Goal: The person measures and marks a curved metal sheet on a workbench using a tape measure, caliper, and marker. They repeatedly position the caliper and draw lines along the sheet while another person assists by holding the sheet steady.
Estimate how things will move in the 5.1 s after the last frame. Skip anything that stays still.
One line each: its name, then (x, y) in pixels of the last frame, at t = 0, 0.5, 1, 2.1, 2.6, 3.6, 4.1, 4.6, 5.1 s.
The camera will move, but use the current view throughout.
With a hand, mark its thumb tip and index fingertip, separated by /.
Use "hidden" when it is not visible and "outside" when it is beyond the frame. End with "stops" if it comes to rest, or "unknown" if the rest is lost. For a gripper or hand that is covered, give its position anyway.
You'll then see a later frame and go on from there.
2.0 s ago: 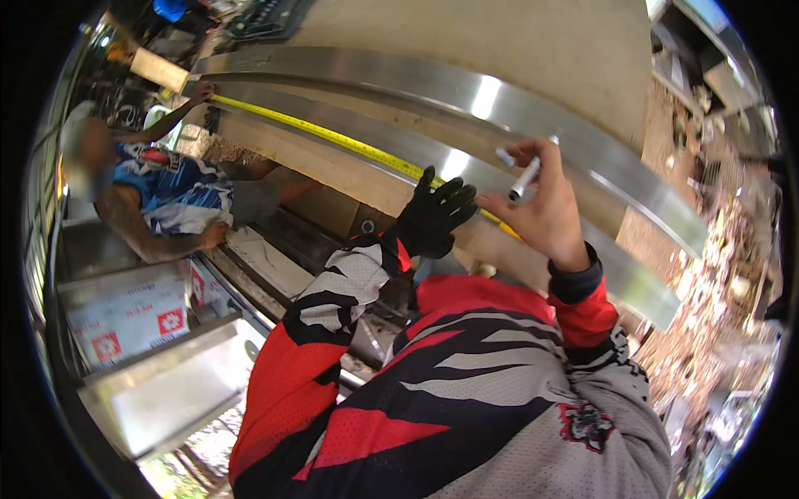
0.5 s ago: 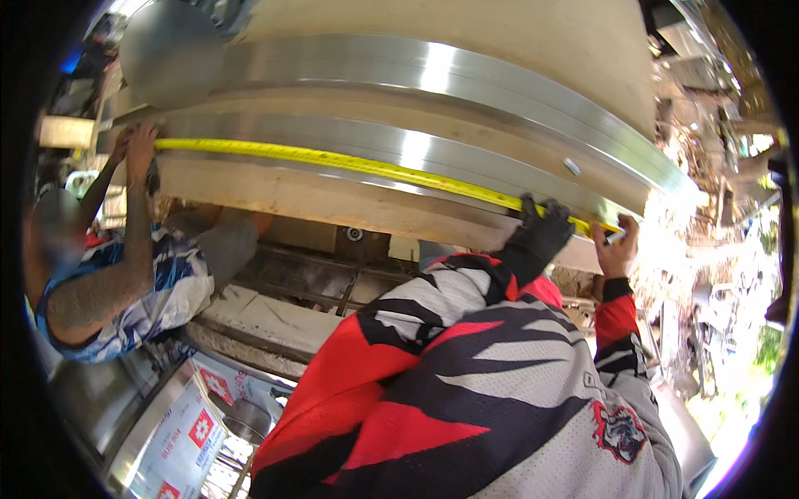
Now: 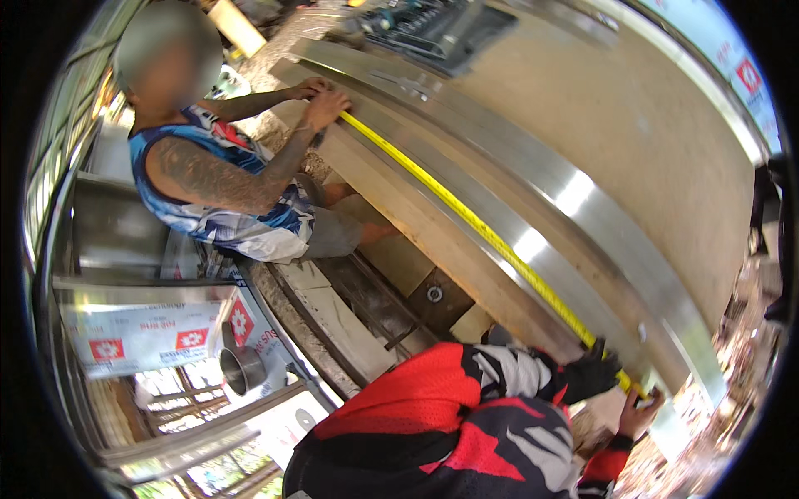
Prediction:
yellow tape measure: (638, 393) (654, 386) (651, 384) (650, 222) stops
white marker pen: (648, 402) (661, 393) (660, 380) (674, 321) (643, 320) (569, 311) (595, 307) (560, 303) (475, 195)
small white marker cap: (642, 332) (642, 332) (642, 332) (642, 332) (608, 308) (526, 255) (510, 237) (553, 257) hidden
left hand: (598, 381)/(612, 370) (529, 273)/(546, 249) (508, 241)/(520, 222) (439, 269)/(442, 229) (389, 236)/(389, 202) (524, 289)/(533, 265) (487, 270)/(506, 249) (515, 287)/(530, 281) (442, 224)/(442, 233)
right hand: (637, 390)/(658, 387) (653, 381)/(670, 375) (645, 371)/(661, 366) (657, 309)/(676, 316) (635, 322)/(646, 317) (543, 312)/(561, 296) (618, 296)/(556, 283) (577, 296)/(546, 253) (447, 173)/(436, 147)

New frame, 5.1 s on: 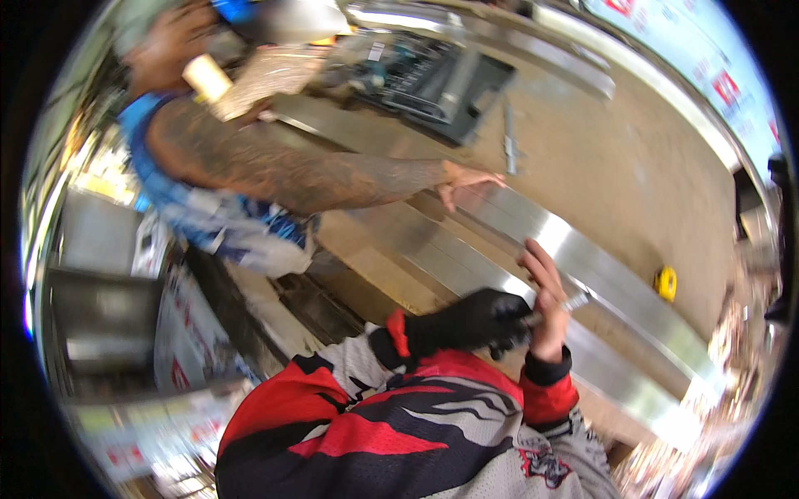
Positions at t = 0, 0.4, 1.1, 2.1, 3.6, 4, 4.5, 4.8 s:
white marker pen: (562, 307) (459, 222) (509, 213) (466, 236) (345, 151) (305, 116) (299, 101) (297, 100)
long stainless steel strip: (537, 228) (537, 228) (517, 247) (468, 222) (421, 179) (406, 186) (379, 178) (388, 183)
long stainless steel strip: (481, 277) (481, 277) (481, 277) (481, 277) (481, 277) (382, 226) (357, 227) (354, 222)
left hand: (526, 331)/(519, 334) (453, 246)/(449, 238) (493, 224)/(491, 205) (451, 262)/(449, 241) (259, 142)/(256, 136) (267, 126)/(267, 121) stops
right hand: (548, 295)/(524, 256) (596, 253)/(618, 244) (577, 275)/(594, 275) (524, 291)/(540, 259) (338, 153)/(338, 145) (302, 122)/(302, 110) (288, 113)/(298, 104) (287, 112)/(295, 105)

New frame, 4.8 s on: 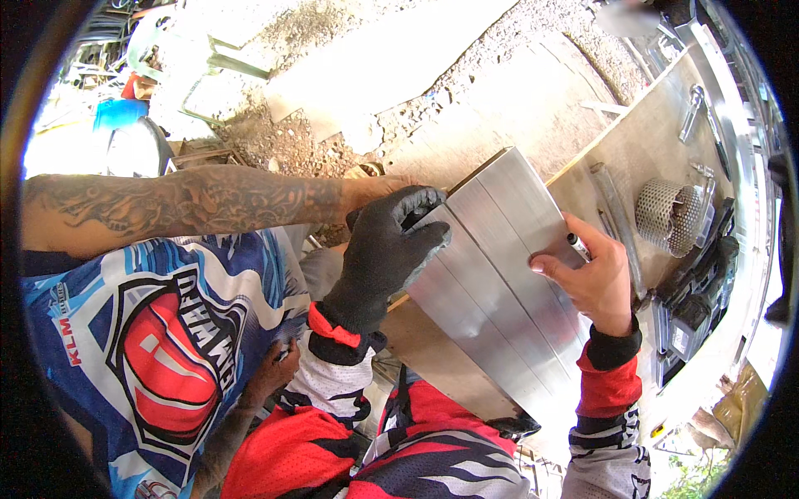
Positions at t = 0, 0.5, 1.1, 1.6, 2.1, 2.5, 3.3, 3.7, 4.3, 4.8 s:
white marker pen: (579, 247) (531, 231) (713, 290) (684, 321) hidden hidden (639, 127) (607, 132) (614, 173) (624, 187)
long stainless steel strip: (566, 306) (582, 293) stops
long stainless steel strip: (512, 343) (533, 326) stops
steel try square with black handle: (691, 375) (691, 375) (691, 375) (703, 307) (706, 326) (746, 352) (567, 93) (515, 116) (515, 139) (520, 149)
left hand: (442, 229)/(438, 203) (416, 205)/(415, 190) (432, 164)/(446, 153) (433, 170)/(437, 136) (431, 331)/(402, 303) (589, 434)/(613, 422) (493, 116)/(479, 107) (452, 147)/(455, 137) (449, 190)/(448, 173) (473, 212)/(472, 182)
right hand: (538, 261)/(553, 226) (525, 255)/(545, 243) (715, 286)/(709, 263) (676, 320)/(674, 326) (687, 343)/(687, 342) (732, 364)/(750, 347) (605, 132)/(609, 121) (572, 142)/(570, 118) (570, 187)/(579, 134) (578, 200)/(591, 141)

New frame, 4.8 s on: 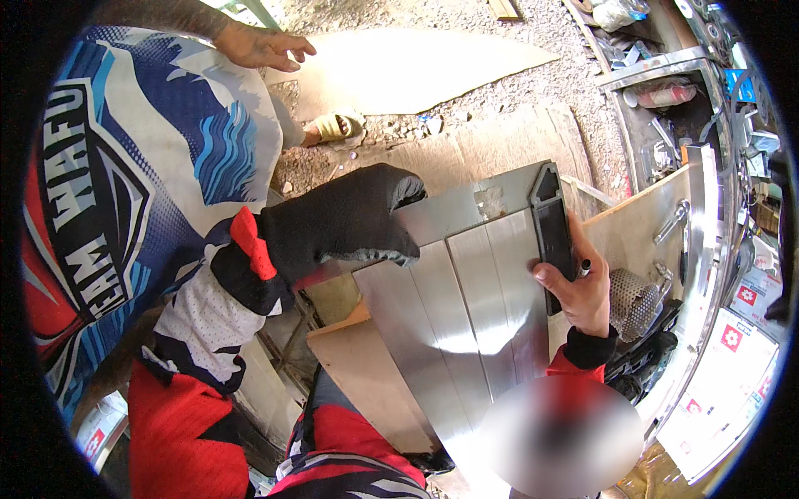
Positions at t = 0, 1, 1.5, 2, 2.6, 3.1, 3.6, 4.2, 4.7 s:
white marker pen: (584, 267) (577, 270) (583, 269) (585, 272) (592, 459) outside outside outside (442, 495)
steel try square with black handle: (487, 200) (484, 198) (467, 200) (476, 200) (553, 107) (630, 457) outside (449, 496) (453, 454)
left hand: (414, 256)/(421, 221) (452, 255)/(453, 215) (437, 175)/(428, 183) (429, 198)/(433, 195) (322, 116)/(357, 105) (414, 401)/(426, 365) outside outside/(414, 492) (377, 445)/(422, 450)
right hand: (531, 269)/(562, 211) (524, 271)/(552, 214) (523, 270)/(556, 213) (526, 271)/(555, 213) (661, 253)/(665, 210) outside/(595, 495) outside outside (438, 494)/(444, 492)

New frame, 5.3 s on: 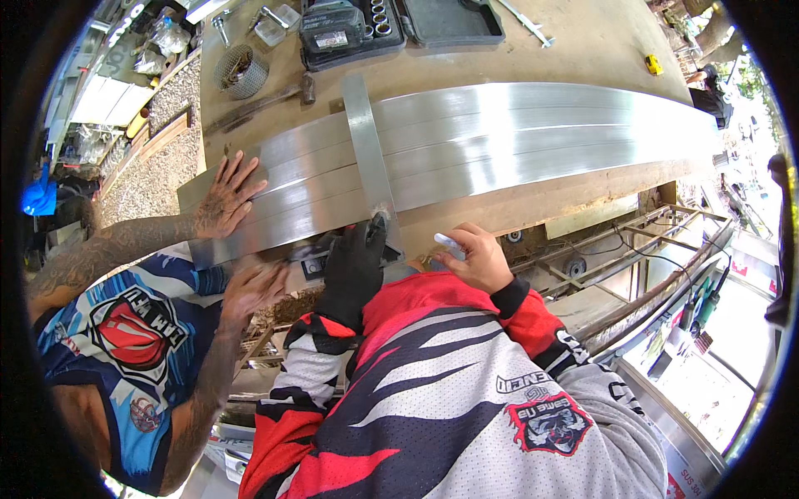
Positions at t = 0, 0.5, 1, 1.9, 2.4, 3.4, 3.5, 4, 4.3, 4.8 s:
white marker pen: (454, 249) (477, 237) (483, 202) (497, 152) (501, 150) (468, 194) (465, 199) (448, 198) (447, 197) (450, 213)
small white marker cap: (442, 240) (464, 224) (474, 188) (486, 143) stops
steel try square with black handle: (377, 187) (387, 163) (387, 158) (394, 167) (392, 162) (395, 167) stops
left hand: (378, 255)/(382, 221) (387, 234)/(392, 191) (369, 243)/(390, 186) (384, 250)/(400, 196) (380, 246)/(398, 193) stops
right hand: (442, 255)/(446, 237) (472, 239)/(475, 231) (480, 205)/(482, 204) (492, 152)/(506, 158) (496, 157)/(517, 150) (445, 186)/(443, 174) (442, 193)/(440, 180) (433, 195)/(433, 184) (432, 196)/(431, 184) (436, 210)/(433, 197)

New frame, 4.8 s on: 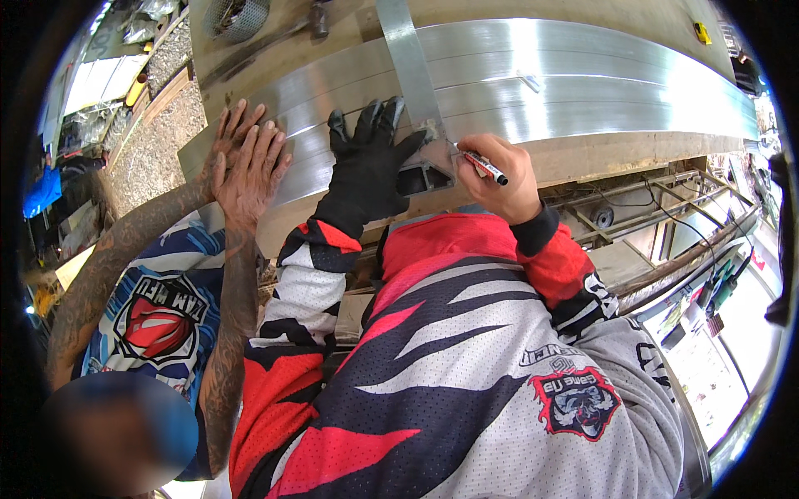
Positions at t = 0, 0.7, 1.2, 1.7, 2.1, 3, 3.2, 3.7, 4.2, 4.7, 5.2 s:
white marker pen: (483, 166) (459, 52) (458, 46) (461, 63) (481, 57) (715, 221) (720, 246) (730, 205) (733, 164) (732, 153) (719, 147)
steel try square with black handle: (423, 105) (418, 95) (420, 96) (419, 93) (416, 90) (652, 117) (665, 114) (683, 102) (682, 91) (676, 88) (678, 95)
left hand: (402, 194)/(423, 133) (419, 184)/(426, 134) (415, 189)/(428, 135) (410, 198)/(426, 132) (405, 192)/(421, 139) (622, 197)/(630, 163) (636, 168)/(647, 142) (667, 149)/(684, 130) (676, 141)/(684, 126) (669, 146)/(680, 121) (674, 150)/(685, 125)
right hand: (467, 161)/(464, 146) (442, 50)/(440, 41) (440, 46)/(438, 37) (445, 63)/(442, 53) (464, 57)/(462, 45) (717, 204)/(722, 195) (723, 231)/(727, 223) (730, 190)/(733, 182) (728, 153)/(730, 143) (726, 143)/(726, 132) (718, 139)/(712, 126)

